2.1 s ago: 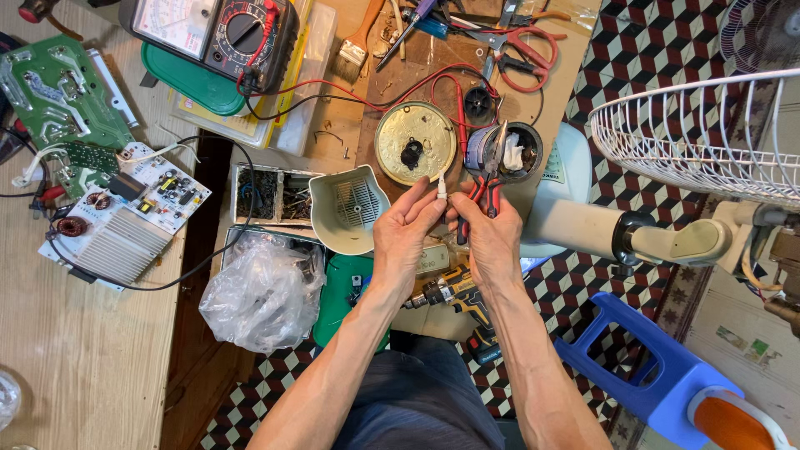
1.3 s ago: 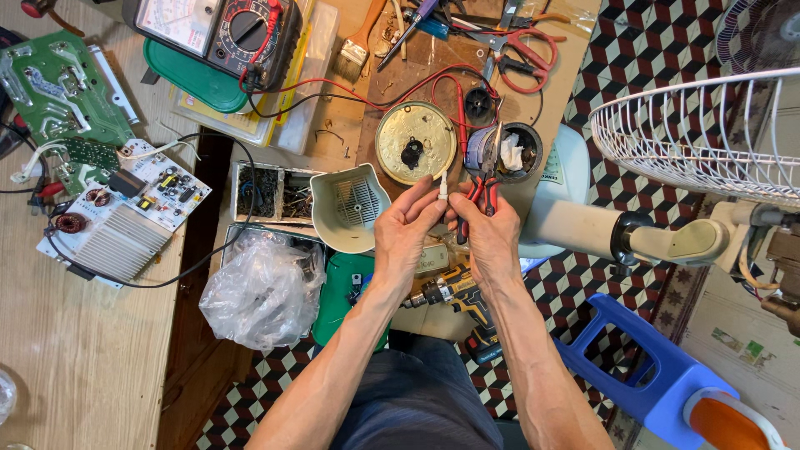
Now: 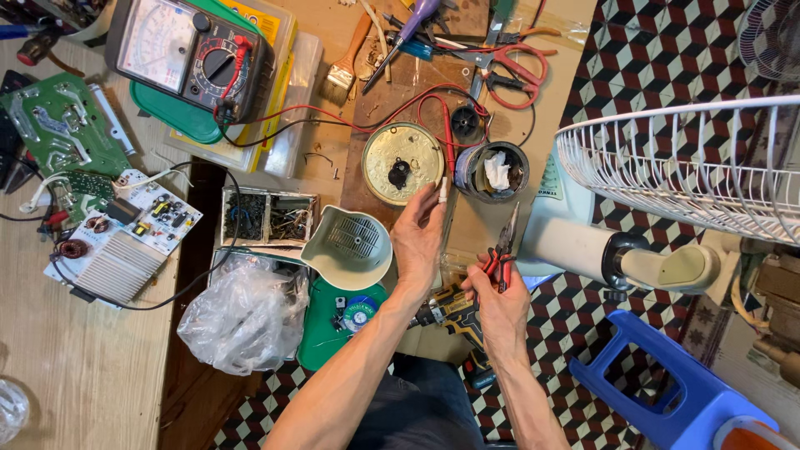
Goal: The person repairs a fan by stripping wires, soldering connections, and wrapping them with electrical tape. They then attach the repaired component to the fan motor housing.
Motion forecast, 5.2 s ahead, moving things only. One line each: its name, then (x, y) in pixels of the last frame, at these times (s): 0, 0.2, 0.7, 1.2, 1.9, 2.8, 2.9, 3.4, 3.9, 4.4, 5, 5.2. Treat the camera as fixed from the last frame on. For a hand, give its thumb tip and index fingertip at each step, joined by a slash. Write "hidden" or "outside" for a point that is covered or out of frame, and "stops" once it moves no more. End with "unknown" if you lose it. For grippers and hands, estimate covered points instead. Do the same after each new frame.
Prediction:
red-handled needle-nose pliers: (501, 254) (501, 256) (505, 251) (505, 231) (499, 242) (474, 286) (474, 285) (466, 283) (462, 280) (457, 280) (496, 268) (489, 239)
small white plastic shaft: (442, 190) (420, 174) (415, 162) (420, 176) stops
left hand: (441, 205)/(431, 184) (424, 183)/(412, 166) (416, 177)/(405, 154) (447, 257)/(449, 237) (445, 274)/(456, 263) (443, 265)/(447, 253) (442, 264)/(447, 253) (437, 260)/(443, 256) (437, 264)/(440, 258) (432, 264)/(435, 259) (403, 257)/(409, 254) (439, 277)/(440, 271)
right hand: (474, 267)/(478, 258) (475, 269)/(480, 259) (480, 266)/(483, 257) (476, 248)/(480, 237) (470, 261)/(476, 244) (466, 297)/(469, 283) (467, 298)/(467, 286) (459, 296)/(458, 267) (452, 296)/(457, 263) (448, 296)/(449, 264) (487, 274)/(495, 271) (487, 269)/(505, 241)

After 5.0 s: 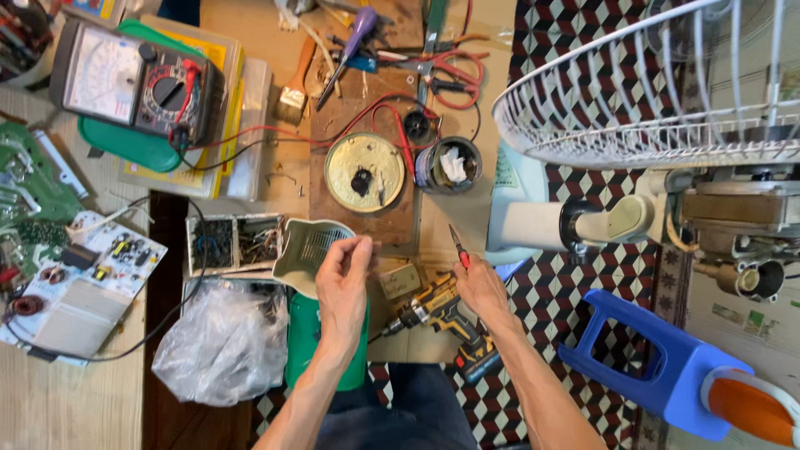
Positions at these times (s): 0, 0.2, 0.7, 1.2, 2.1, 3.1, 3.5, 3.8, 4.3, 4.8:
red-handled needle-nose pliers: (462, 255) (449, 230) (420, 217) stops
orange-handled wire cutters: hidden hidden hidden hidden hidden (456, 21) outside outside outside outside
left hand: (364, 246)/(371, 245) (397, 259)/(400, 256) (688, 294)/(676, 286) outside/(796, 217) (688, 2)/(684, 6) outside outside outside outside outside
right hand: (456, 263)/(465, 261) (456, 259)/(469, 231) (655, 326)/(659, 298) outside outside (474, 23)/(475, 26) outside outside outside outside

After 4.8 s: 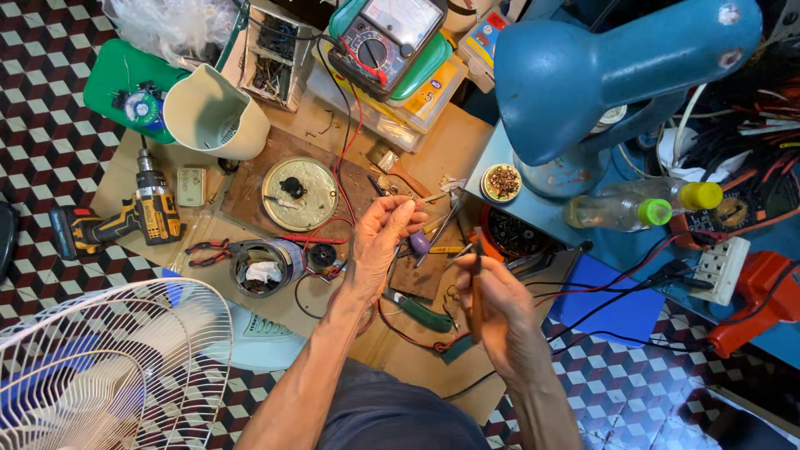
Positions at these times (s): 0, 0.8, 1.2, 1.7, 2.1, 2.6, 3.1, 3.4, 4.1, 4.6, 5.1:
orange-handled wire cutters: (476, 278) (455, 239) (454, 239) (459, 243) (460, 243) (462, 248) (462, 249) (463, 252) (486, 266) (510, 254) (507, 267)
tiny metal pin: hidden (430, 204) (433, 209) (438, 213) (441, 212) (441, 216) (442, 218) (442, 218) (475, 233) hidden hidden
left hand: (405, 205)/(413, 202) (418, 214)/(424, 206) (422, 216)/(429, 210) (430, 219)/(433, 214) (433, 221)/(435, 214) (433, 221)/(434, 217) (433, 225)/(434, 221) (430, 222)/(437, 221) (465, 235)/(466, 239) (501, 229)/(499, 226) (491, 227)/(493, 228)
right hand: (489, 271)/(462, 267) (452, 253)/(444, 234) (450, 252)/(444, 230) (449, 254)/(449, 231) (450, 255)/(450, 232) (452, 257)/(452, 235) (452, 256)/(451, 239) (451, 255)/(455, 238) (474, 269)/(477, 271) (496, 248)/(491, 260) (498, 265)/(491, 280)

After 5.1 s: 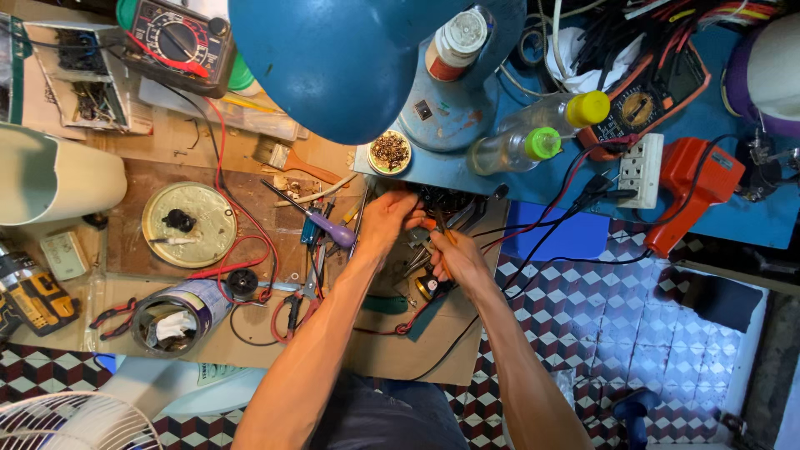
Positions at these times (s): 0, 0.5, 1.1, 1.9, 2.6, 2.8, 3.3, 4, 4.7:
orange-handled wire cutters: (444, 230) (419, 255) (375, 255) hidden hidden hidden hidden hidden hidden
left hand: (414, 194)/(419, 192) (314, 291)/(336, 286) (270, 317)/(292, 308) (262, 337)/(274, 327) outside outside outside outside outside
right hand: (434, 230)/(432, 248) (388, 300)/(384, 307) (357, 295)/(373, 309) (274, 336)/(274, 317) outside outside outside outside outside

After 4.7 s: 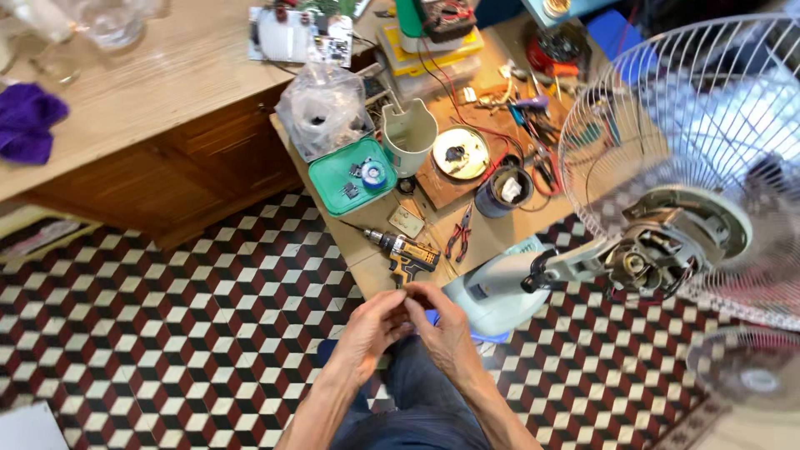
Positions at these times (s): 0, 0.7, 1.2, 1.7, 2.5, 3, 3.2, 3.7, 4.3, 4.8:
small black plastic crank piece: (455, 154) (455, 154) (455, 154) (435, 152) (444, 127) (459, 132) (463, 126) (465, 126) (475, 126) (472, 128)
left hand: (396, 295)/(405, 296) (426, 185)/(425, 184) (442, 120)/(442, 119) (432, 153)/(430, 142) (442, 127)/(441, 122) (453, 124)/(456, 129) (454, 129)/(455, 133) (461, 120)/(465, 118) (471, 115)/(476, 117) (469, 110)/(474, 120)
right hand: (408, 305)/(407, 289) (447, 197)/(447, 201) (451, 179)/(450, 183) (452, 184)/(450, 189) (467, 164)/(465, 168) (478, 126)/(477, 128) (470, 116)/(471, 117) (469, 126)/(468, 127) (478, 128)/(478, 128) (479, 127)/(477, 125)

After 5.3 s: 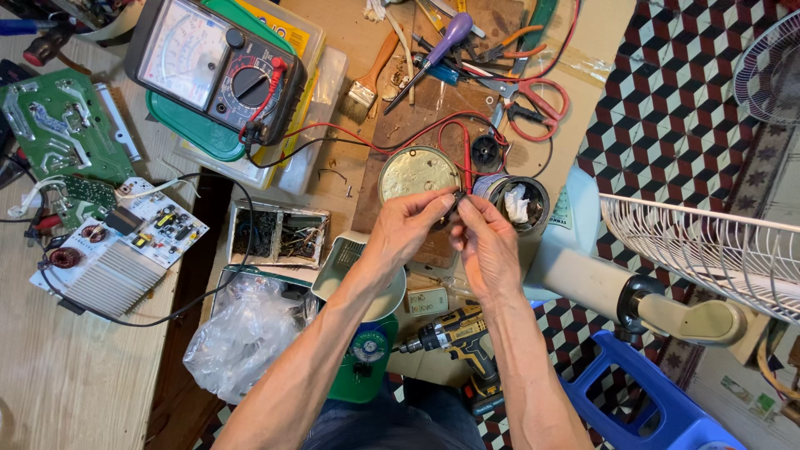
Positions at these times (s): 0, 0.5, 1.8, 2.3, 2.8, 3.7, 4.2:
red-handled needle-nose pliers: (484, 235) (484, 235) (484, 235) (490, 257) (501, 298) (506, 318) (493, 323)
small black plastic crank piece: (454, 205) (435, 195) (418, 184) (434, 189) (465, 218) (457, 270) (453, 243)
left hand: (447, 201)/(453, 188) (427, 198)/(432, 185) (404, 180)/(416, 173) (427, 198)/(433, 178) (457, 229)/(466, 205) (461, 293)/(476, 270) (457, 251)/(463, 226)
right hand: (467, 206)/(462, 199) (460, 211)/(455, 195) (490, 252)/(500, 248) (487, 265)/(496, 253) (493, 320)/(479, 319) (509, 352)/(498, 303) (488, 335)/(467, 328)

